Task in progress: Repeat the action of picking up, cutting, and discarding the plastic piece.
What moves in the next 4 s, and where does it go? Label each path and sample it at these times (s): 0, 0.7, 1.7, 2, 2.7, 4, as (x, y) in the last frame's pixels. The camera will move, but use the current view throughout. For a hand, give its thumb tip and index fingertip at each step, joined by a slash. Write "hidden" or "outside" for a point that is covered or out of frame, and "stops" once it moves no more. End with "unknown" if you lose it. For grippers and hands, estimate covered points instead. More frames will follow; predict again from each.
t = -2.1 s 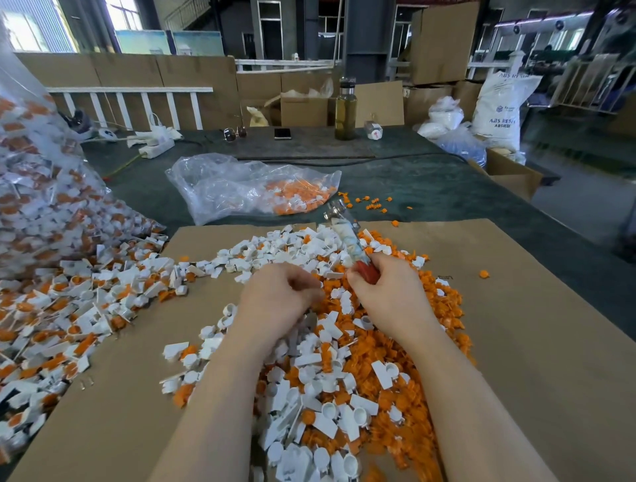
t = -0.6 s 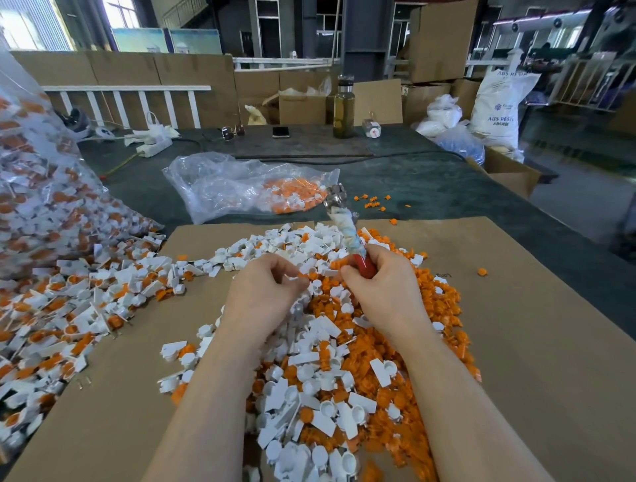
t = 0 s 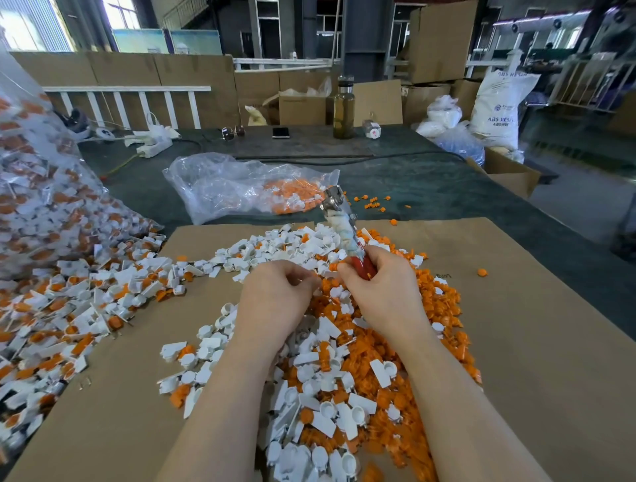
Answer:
red-handled pliers wrapped in tape: (345, 230) (348, 223) (345, 221) (344, 221) (335, 243) (329, 250)
small white plastic piece with orange insert: (306, 270) (318, 261) (327, 253) (326, 252) (288, 238) (200, 244)
left hand: (319, 271)/(318, 278) (326, 262)/(319, 264) (335, 253)/(334, 249) (332, 250)/(326, 249) (294, 241)/(290, 239) (202, 246)/(205, 244)
right hand: (338, 261)/(346, 272) (335, 254)/(348, 258) (338, 255)/(342, 258) (337, 255)/(339, 263) (331, 288)/(335, 282) (339, 283)/(340, 288)

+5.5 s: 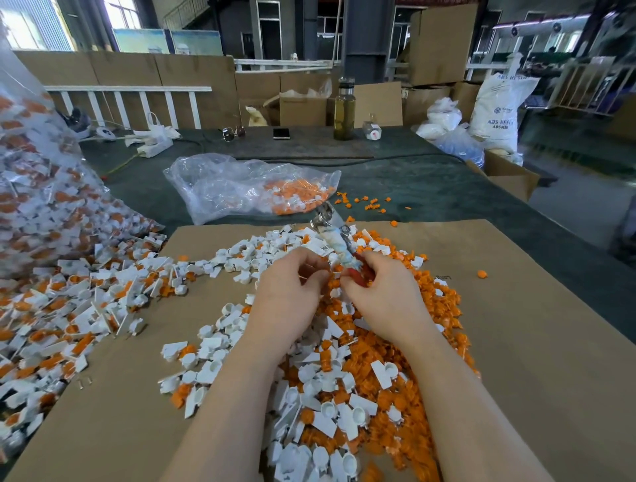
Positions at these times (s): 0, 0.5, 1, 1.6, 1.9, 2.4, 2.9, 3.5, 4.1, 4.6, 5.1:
red-handled pliers wrapped in tape: (337, 241) (337, 238) (344, 234) (348, 231) (352, 227) (359, 224) stops
small white plastic piece with orange insert: hidden hidden hidden (299, 272) (321, 258) (321, 259) (319, 258) (325, 259) (323, 256) (328, 255) (336, 250)
left hand: (322, 270)/(330, 271) (323, 266)/(318, 252) (315, 286)/(308, 280) (320, 268)/(312, 260) (332, 260)/(323, 254) (326, 263)/(317, 240) (325, 257)/(327, 248) (322, 255)/(329, 258) (327, 262)/(321, 259) (337, 261)/(332, 262) (339, 258)/(335, 255)
right hand: (340, 273)/(349, 281) (334, 268)/(340, 263) (340, 263)/(348, 265) (343, 261)/(348, 265) (342, 256)/(347, 261) (344, 251)/(348, 255) (347, 249)/(349, 254) (348, 248)/(348, 254) (346, 249)/(347, 249) (342, 250)/(352, 244) (344, 248)/(353, 243)

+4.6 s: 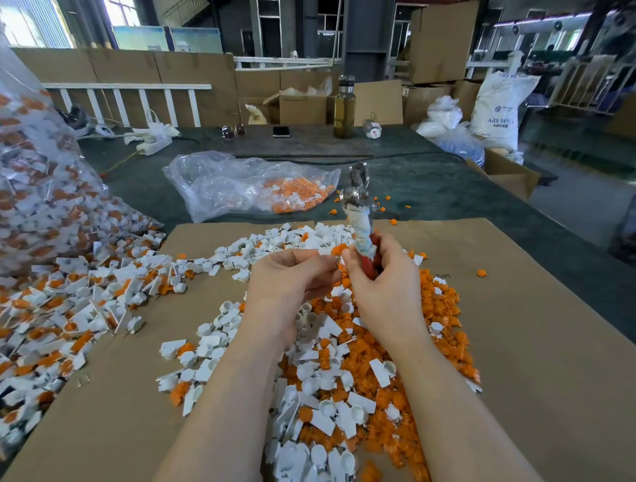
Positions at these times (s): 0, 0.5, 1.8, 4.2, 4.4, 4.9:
red-handled pliers wrapped in tape: (361, 220) (362, 220) (350, 231) (325, 272) (321, 277) (337, 249)
small white plastic piece with orange insert: (327, 253) (335, 248) (311, 242) hidden hidden hidden
left hand: (336, 260)/(331, 260) (338, 256)/(334, 253) (313, 242)/(310, 245) (182, 244)/(182, 241) (243, 264)/(239, 268) (255, 269)/(255, 266)
right hand: (341, 248)/(351, 242) (343, 246)/(352, 241) (339, 272)/(336, 267) (328, 289)/(341, 287) (328, 291)/(339, 292) (335, 270)/(345, 280)

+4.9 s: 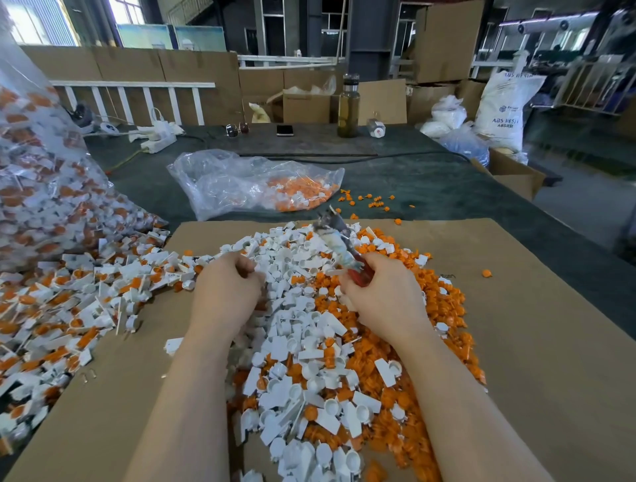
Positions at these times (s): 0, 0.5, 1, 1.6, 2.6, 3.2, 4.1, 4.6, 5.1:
red-handled pliers wrapped in tape: (342, 247) (358, 223) (358, 221) (360, 221) (352, 222) (349, 230) (334, 260) (341, 253) (361, 249)
small white plastic piece with orange insert: hidden (314, 249) (329, 251) (338, 248) (333, 246) (316, 241) (295, 232) (210, 238) hidden
left hand: (260, 267)/(259, 265) (321, 253)/(314, 248) (337, 257)/(332, 254) (342, 254)/(338, 248) (338, 248)/(333, 246) (319, 242)/(315, 241) (298, 238)/(295, 236) (213, 243)/(219, 239) (144, 267)/(160, 261)
right hand: (340, 269)/(350, 279) (341, 252)/(347, 248) (343, 248)/(356, 245) (347, 249)/(356, 244) (343, 252)/(344, 240) (338, 264)/(340, 260) (345, 298)/(334, 304) (341, 281)/(348, 283) (357, 272)/(372, 284)

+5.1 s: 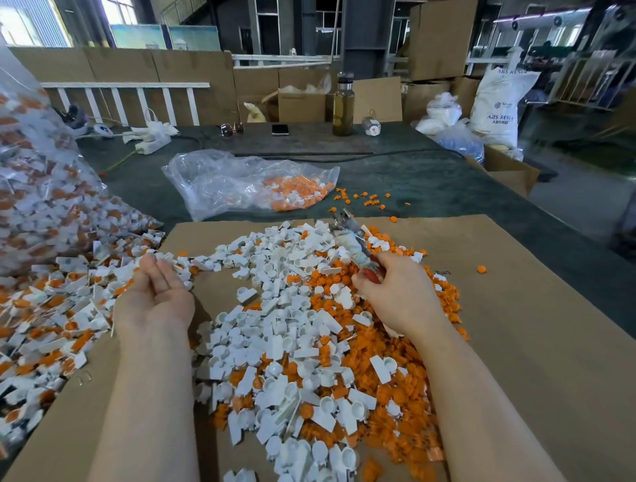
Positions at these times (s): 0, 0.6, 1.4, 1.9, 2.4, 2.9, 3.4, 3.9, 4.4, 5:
red-handled pliers wrapped in tape: (356, 247) (313, 281) (339, 244) (348, 226) (354, 218) (355, 216) (353, 216) (341, 222) (347, 231) (328, 259)
small white plastic piece with orange insert: hidden hidden (271, 269) (301, 253) (311, 249) (325, 251) (333, 254) (328, 254) (311, 241) (288, 233)
left hand: (138, 269)/(154, 262) (280, 274)/(279, 270) (289, 267)/(285, 268) (308, 258)/(302, 256) (317, 257)/(309, 250) (332, 258)/(323, 254) (339, 257)/(339, 256) (332, 253)/(327, 254) (315, 246)/(309, 245) (290, 239)/(289, 238)
right hand: (352, 270)/(367, 282) (321, 301)/(318, 296) (332, 270)/(344, 263) (339, 258)/(341, 243) (333, 254)/(348, 235) (338, 255)/(355, 233) (341, 254)/(354, 234) (339, 260)/(346, 233) (338, 267)/(336, 256) (328, 303)/(329, 279)

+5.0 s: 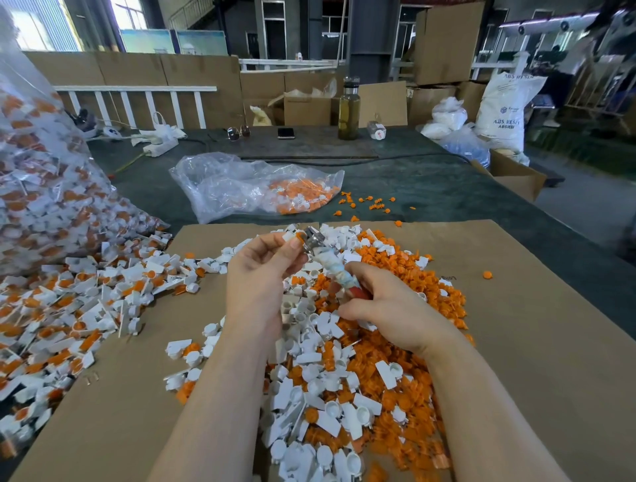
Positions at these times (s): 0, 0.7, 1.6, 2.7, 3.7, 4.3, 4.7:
red-handled pliers wrapped in tape: (334, 263) (328, 262) (337, 271) (348, 254) (357, 230) stops
small white plastic piece with orange insert: (294, 237) (263, 233) hidden hidden hidden hidden hidden
small white plastic piece with orange insert: hidden hidden hidden hidden (325, 258) (340, 258) (340, 259)
left hand: (297, 243)/(295, 242) (270, 238)/(271, 236) (219, 246)/(218, 244) (267, 290)/(263, 301) (330, 264)/(324, 261) (345, 260)/(347, 259) (342, 260)/(343, 259)
right hand: (333, 307)/(335, 283) (337, 295)/(331, 291) (341, 291)/(346, 294) (347, 275)/(353, 268) (341, 259)/(348, 244) (348, 256)/(356, 248) (347, 264)/(348, 253)

